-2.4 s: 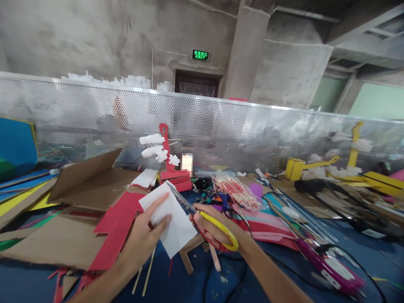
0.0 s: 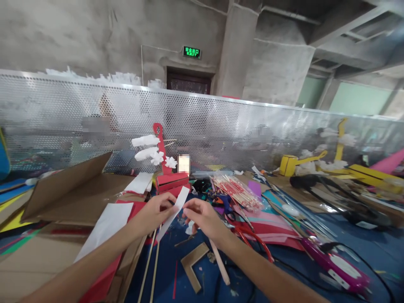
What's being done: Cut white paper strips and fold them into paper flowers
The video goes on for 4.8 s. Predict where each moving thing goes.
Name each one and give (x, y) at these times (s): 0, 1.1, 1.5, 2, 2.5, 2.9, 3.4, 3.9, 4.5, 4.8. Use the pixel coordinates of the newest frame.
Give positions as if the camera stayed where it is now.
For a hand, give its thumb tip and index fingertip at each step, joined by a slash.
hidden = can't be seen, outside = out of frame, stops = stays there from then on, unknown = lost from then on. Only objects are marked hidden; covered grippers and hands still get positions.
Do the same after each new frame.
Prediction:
thin white paper strip: (174, 212) (184, 219) (185, 218) (185, 215) (183, 216) (183, 217) stops
left hand: (180, 208)/(178, 209) (186, 216)/(184, 210) (186, 219)/(186, 210) (187, 217)/(186, 207) (185, 215)/(184, 210) (184, 215)/(184, 210) (184, 218)/(183, 211) (185, 215)/(184, 210) (186, 220)/(186, 209) (185, 221)/(185, 209)
right hand: (184, 211)/(183, 210) (186, 215)/(187, 218) (188, 213)/(189, 214) (188, 215)/(190, 212) (186, 219)/(185, 223) (188, 217)/(186, 221) (187, 221)/(184, 225) (189, 218)/(187, 222) stops

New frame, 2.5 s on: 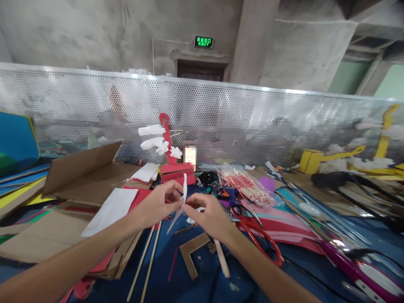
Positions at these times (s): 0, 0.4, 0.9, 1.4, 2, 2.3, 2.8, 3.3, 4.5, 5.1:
left hand: (184, 202)/(184, 197) (184, 202)/(185, 197) (184, 204)/(184, 198) (185, 202)/(185, 197) (185, 207)/(187, 196) (185, 208)/(186, 196) (184, 208)/(185, 199) (185, 207)/(185, 199) (186, 206)/(184, 197) (186, 203)/(184, 205)

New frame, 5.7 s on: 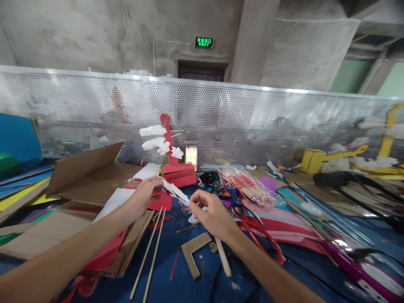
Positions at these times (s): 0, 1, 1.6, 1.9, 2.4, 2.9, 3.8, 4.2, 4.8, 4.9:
thin white paper strip: (177, 193) (182, 199) (179, 197) (181, 203) (182, 210) (181, 214) (175, 222) (173, 226) (186, 218) (187, 216)
right hand: (192, 206)/(193, 209) (182, 214)/(181, 198) (190, 204)/(188, 208) (193, 203)/(191, 206) (187, 214)/(187, 203) (191, 213)/(185, 213) (187, 218)/(184, 218) (189, 217)/(184, 218) (190, 213)/(185, 214) (191, 209)/(186, 211)

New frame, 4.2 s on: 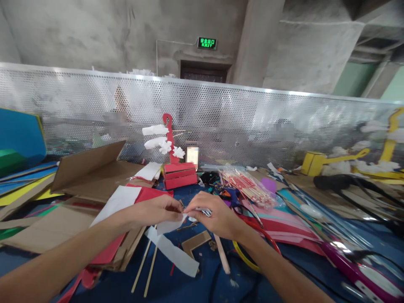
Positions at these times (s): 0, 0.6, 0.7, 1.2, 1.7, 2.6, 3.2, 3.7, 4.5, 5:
thin white paper strip: (175, 223) (187, 216) (188, 213) (193, 207) (190, 205) (184, 207) (188, 207) (187, 206) (188, 213) (185, 207)
left hand: (184, 218)/(183, 223) (187, 220)/(186, 224) (187, 220)/(186, 223) (188, 217)/(191, 208) (188, 209)/(193, 206) (181, 196)/(184, 191) (182, 201)/(186, 194) (182, 200)/(184, 196) (187, 211)/(183, 212) (188, 206)/(184, 210)
right hand: (190, 214)/(186, 216) (191, 210)/(186, 212) (192, 207)/(188, 209) (194, 200)/(192, 201) (192, 204)/(190, 196) (187, 208)/(190, 217) (187, 206)/(188, 212) (189, 208)/(188, 212) (186, 223)/(184, 214) (188, 211)/(184, 210)

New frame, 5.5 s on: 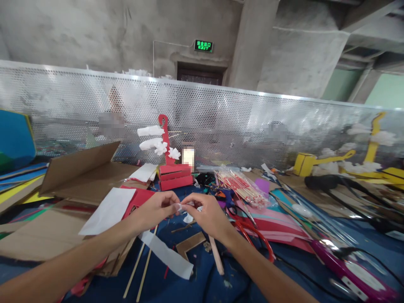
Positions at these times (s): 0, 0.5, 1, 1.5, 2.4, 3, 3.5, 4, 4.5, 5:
right hand: (184, 206)/(181, 207) (183, 205)/(181, 207) (186, 204)/(186, 207) (185, 205)/(185, 206) (188, 199)/(188, 213) (185, 206)/(184, 206) (185, 205)/(185, 208) (185, 205)/(188, 220) (181, 209)/(182, 211) (185, 206)/(186, 210)

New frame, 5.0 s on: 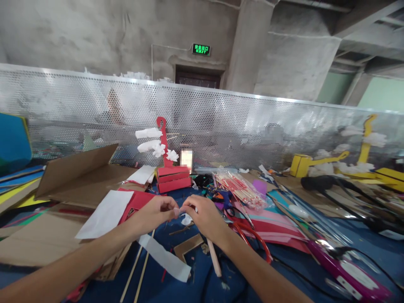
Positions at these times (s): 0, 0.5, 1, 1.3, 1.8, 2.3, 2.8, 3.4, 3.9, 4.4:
thin white paper strip: (178, 212) (178, 208) (179, 212) (178, 211) (179, 208) (181, 208) (180, 209) (184, 216) (198, 209) (196, 207)
left hand: (181, 212)/(177, 216) (179, 209)/(176, 212) (179, 213)/(177, 216) (180, 212)/(177, 216) (179, 208)/(176, 211) (180, 210)/(178, 213) (180, 209)/(177, 213) (180, 219)/(181, 218) (167, 257)/(169, 253) (167, 254)/(169, 251)
right hand: (182, 208)/(183, 212) (186, 205)/(185, 207) (182, 208)/(187, 213) (180, 213)/(180, 214) (185, 206)/(185, 206) (187, 201)/(190, 213) (188, 209)/(188, 209) (190, 217)/(191, 219) (206, 213)/(208, 215) (202, 207)/(205, 211)

